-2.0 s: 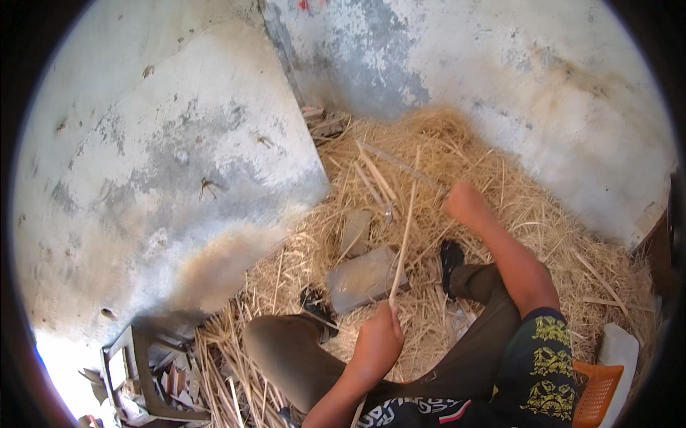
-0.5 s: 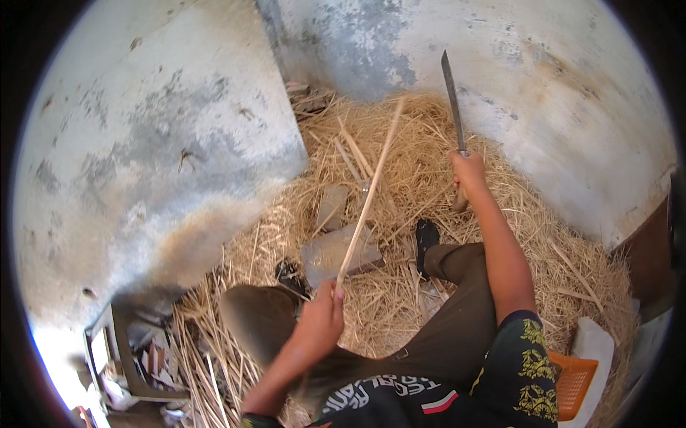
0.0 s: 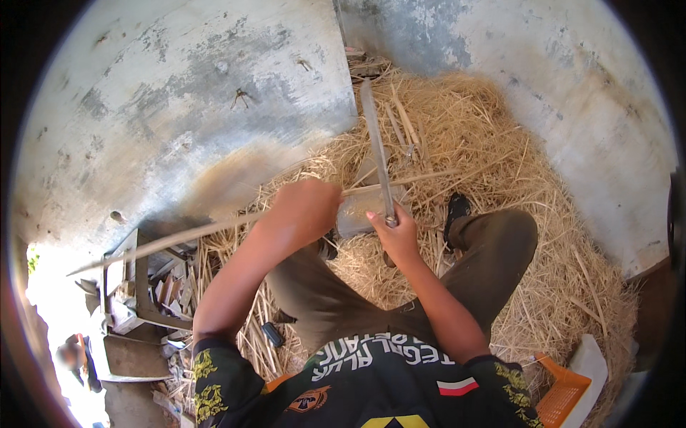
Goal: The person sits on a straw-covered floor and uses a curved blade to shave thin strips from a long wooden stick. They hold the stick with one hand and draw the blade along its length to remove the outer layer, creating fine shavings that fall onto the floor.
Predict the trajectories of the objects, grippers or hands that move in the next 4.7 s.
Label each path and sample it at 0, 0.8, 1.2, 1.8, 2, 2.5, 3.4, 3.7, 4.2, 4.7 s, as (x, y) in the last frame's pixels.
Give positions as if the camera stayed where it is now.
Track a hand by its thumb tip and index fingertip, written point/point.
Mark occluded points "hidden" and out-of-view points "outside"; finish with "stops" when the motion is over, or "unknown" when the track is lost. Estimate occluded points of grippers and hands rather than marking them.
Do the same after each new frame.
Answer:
long thin wooden stick: (255, 217) (232, 202) (219, 169) (245, 170) (261, 226) (218, 210) (326, 71) (335, 91) (309, 98) (295, 98)
long curved knife: (382, 166) (346, 169) (327, 169) (343, 185) (348, 160) (363, 190) (374, 153) (380, 200) (380, 204) (377, 205)
left hand: (331, 198)/(322, 201) (221, 188)/(146, 237) (157, 201)/(144, 195) (185, 146)/(204, 146) (158, 196)/(197, 192) (37, 187)/(124, 178) outside/(298, 11) outside/(305, 19) (239, 4)/(269, 36) (212, 14)/(245, 34)
right hand: (374, 210)/(386, 193) (342, 209)/(347, 210) (321, 208)/(329, 211) (345, 216)/(356, 204) (367, 218)/(376, 204) (371, 224)/(382, 229) (367, 211)/(372, 227) (374, 237)/(378, 250) (373, 232)/(376, 245) (375, 234)/(377, 245)

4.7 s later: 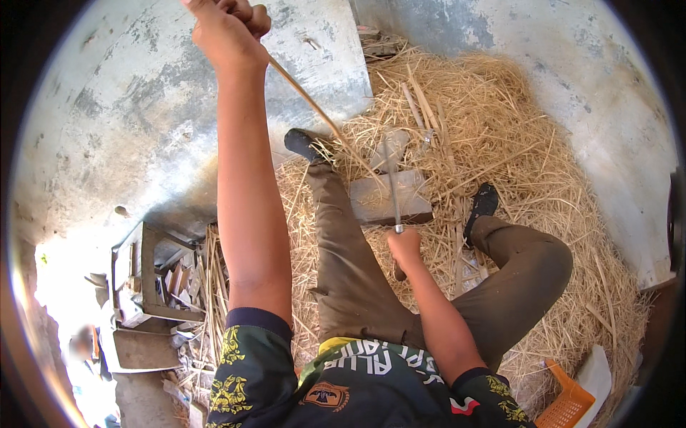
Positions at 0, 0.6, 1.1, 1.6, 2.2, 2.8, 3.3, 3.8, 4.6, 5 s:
long thin wooden stick: (292, 81) (313, 85) (327, 95) (305, 96) (336, 84) (352, 78) (324, 81) (317, 88) (314, 90) (305, 87)
long curved knife: (393, 197) (385, 193) (392, 202) (396, 215) (397, 222) (399, 209) (382, 185) (388, 204) (376, 179) (391, 151)
left hand: outside/(225, 10) outside outside outside outside outside outside outside outside outside/(234, 8)
right hand: (391, 228)/(392, 240) (373, 226)/(377, 237) (386, 232)/(391, 241) (389, 248)/(392, 253) (389, 250)/(390, 255) (392, 233)/(395, 244) (375, 215)/(381, 236) (380, 221)/(384, 244) (384, 204)/(383, 226) (393, 195)/(386, 222)

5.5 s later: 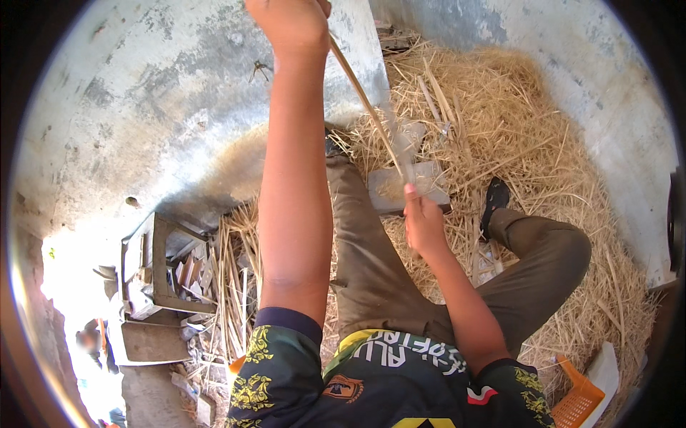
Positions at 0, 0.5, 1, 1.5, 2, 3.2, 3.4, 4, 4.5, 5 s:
long thin wooden stick: (349, 73) (349, 72) (342, 75) (344, 76) (357, 79) (354, 79) (346, 86) (370, 96) (355, 96) (330, 86)
long curved knife: (403, 155) (399, 144) (415, 146) (404, 127) (392, 133) (403, 182) (387, 153) (407, 179) (402, 186) (396, 187)
right hand: (413, 185)/(413, 212) (412, 182)/(408, 214) (422, 181)/(417, 212) (409, 183)/(409, 207) (400, 180)/(400, 210) (402, 203)/(403, 225) (395, 190)/(393, 214) (400, 199)/(399, 219) (399, 203)/(399, 223) (395, 207)/(397, 226)

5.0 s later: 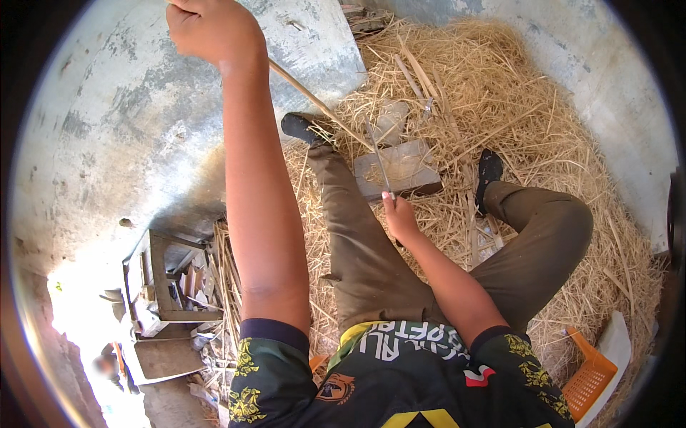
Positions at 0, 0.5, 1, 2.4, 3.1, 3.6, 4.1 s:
long thin wooden stick: (289, 79) (274, 83) (269, 83) (305, 63) (292, 74) (294, 73) (302, 67)
long curved knife: (383, 171) (385, 175) (382, 173) (397, 180) (390, 152) (385, 107) (387, 99)
left hand: outside/(209, 3) (163, 8)/(194, 17) (160, 17)/(189, 22) outside outside/(197, 15) outside/(210, 9) outside/(223, 4)
right hand: (384, 192)/(388, 211) (382, 195)/(389, 211) (379, 195)/(384, 212) (394, 195)/(399, 215) (394, 175)/(395, 199) (394, 143)/(399, 174) (396, 147)/(399, 175)

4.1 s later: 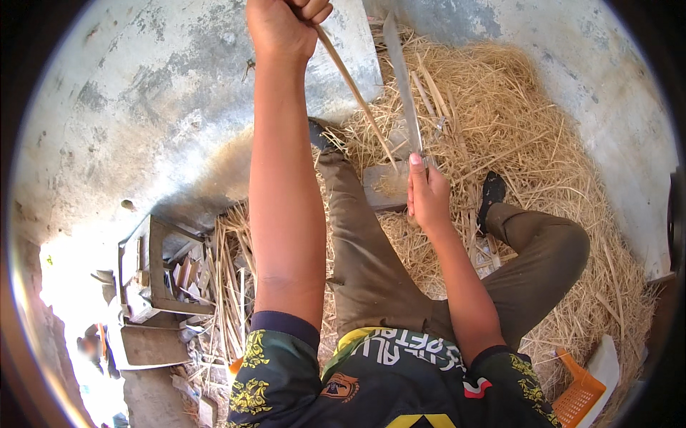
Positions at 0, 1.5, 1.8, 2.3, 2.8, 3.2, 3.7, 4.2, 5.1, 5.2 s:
long thin wooden stick: (343, 71) (353, 61) (331, 56) (322, 60) (303, 64) (303, 63) (319, 61) (321, 63) stops
long curved knife: (409, 112) (415, 130) (409, 144) (421, 143) (426, 129) (407, 141) (420, 142) (410, 135) (398, 160) (398, 141)
left hand: outside outside outside outside/(262, 3) (196, 2)/(241, 18) outside/(243, 14) outside/(260, 2) unknown
right hand: (413, 159)/(412, 187) (409, 174)/(408, 196) (412, 176)/(411, 203) (420, 173)/(416, 197) (419, 170)/(414, 191) (408, 178)/(410, 197) (406, 184)/(413, 204) (406, 189)/(413, 200) (402, 201)/(409, 207) (399, 195)/(407, 201)

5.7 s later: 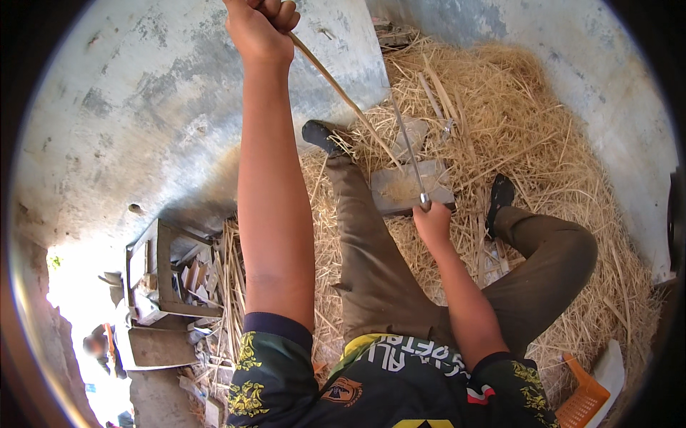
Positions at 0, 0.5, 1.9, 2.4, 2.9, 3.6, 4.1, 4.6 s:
long thin wooden stick: (324, 71) (327, 66) (342, 68) (343, 69) (333, 67) (327, 88) (331, 95) (319, 92)
long curved knife: (415, 166) (429, 169) (402, 163) (401, 170) (410, 187) (385, 161) (402, 182) (391, 175)
left hand: outside/(255, 6) outside/(255, 5) outside outside/(281, 1) outside/(268, 7) outside outside/(245, 3) outside/(236, 8)
right hand: (417, 208)/(424, 216) (424, 205)/(428, 214) (401, 203)/(408, 216) (402, 207)/(409, 217) (406, 216)/(411, 227) (390, 207)/(396, 219) (398, 215)/(404, 226) (394, 212)/(401, 219)

